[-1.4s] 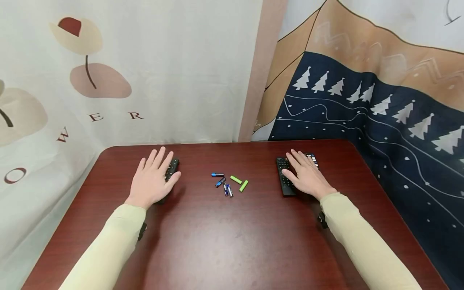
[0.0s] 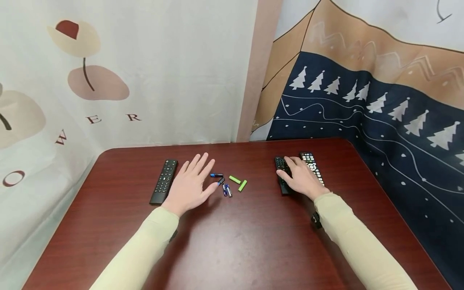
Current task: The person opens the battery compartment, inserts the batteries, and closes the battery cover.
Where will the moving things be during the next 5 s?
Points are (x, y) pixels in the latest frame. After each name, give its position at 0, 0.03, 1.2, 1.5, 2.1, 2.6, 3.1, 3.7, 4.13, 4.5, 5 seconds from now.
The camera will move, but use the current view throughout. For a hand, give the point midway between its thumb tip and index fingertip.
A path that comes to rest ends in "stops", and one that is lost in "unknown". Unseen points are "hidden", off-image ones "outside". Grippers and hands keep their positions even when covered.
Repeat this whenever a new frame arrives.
black remote control with dark buttons and wide body: (283, 176) (283, 176) (283, 176) (283, 176) (282, 174) (285, 173) (283, 172) (281, 169) (277, 167) (273, 166) (268, 166)
left hand: (208, 172) (209, 172) (228, 180) (232, 181) (237, 183) stops
right hand: (276, 164) (276, 164) (275, 170) (274, 171) (275, 171) (278, 169) (277, 166) (276, 163) (272, 161) (269, 161) (264, 162)

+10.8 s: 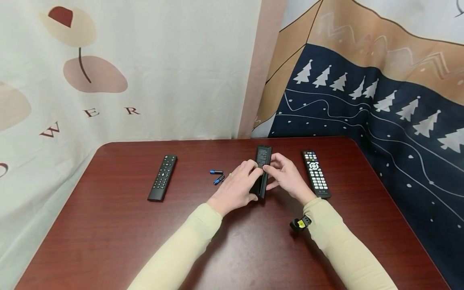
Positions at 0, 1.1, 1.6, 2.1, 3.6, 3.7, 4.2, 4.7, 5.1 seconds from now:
black battery cover: (257, 184) (247, 183) (239, 182) (228, 184) (204, 188) (203, 188) (203, 188) stops
left hand: (253, 187) (247, 185) (238, 185) (227, 185) (204, 188) (203, 188) (202, 189) (202, 189) (204, 185)

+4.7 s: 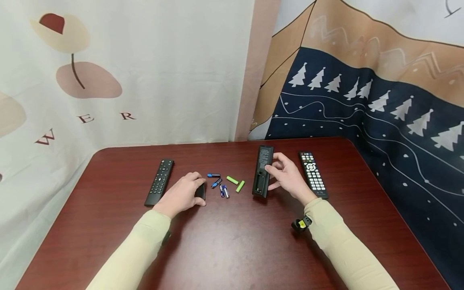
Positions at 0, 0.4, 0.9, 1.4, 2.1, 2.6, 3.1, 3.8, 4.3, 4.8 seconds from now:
blue and black battery: (214, 176) (214, 176) (214, 176) (216, 176) (215, 175) (213, 174) (211, 175) (216, 172) (220, 172) (226, 173)
left hand: (199, 193) (201, 189) (204, 178) (206, 176) (205, 176) (203, 175) (203, 174) (209, 169) (215, 168) (220, 169)

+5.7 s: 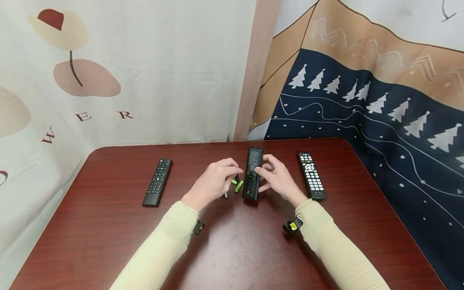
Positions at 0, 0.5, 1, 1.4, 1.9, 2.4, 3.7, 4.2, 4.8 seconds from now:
blue and black battery: (237, 177) (243, 179) (244, 181) (245, 182) (246, 183) (245, 183) (247, 186) hidden hidden
left hand: (232, 173) (237, 175) (239, 177) (243, 177) (244, 176) (243, 179) (243, 189) stops

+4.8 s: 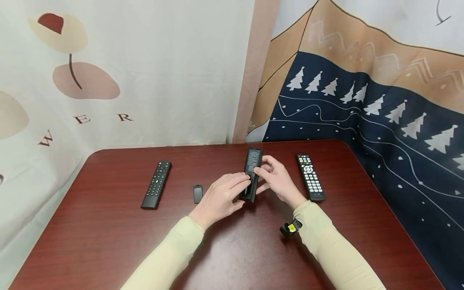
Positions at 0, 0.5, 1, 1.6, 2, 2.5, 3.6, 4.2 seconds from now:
left hand: (240, 191) (241, 191) (241, 191) (235, 190) (228, 191) (221, 192) (209, 186) (209, 186)

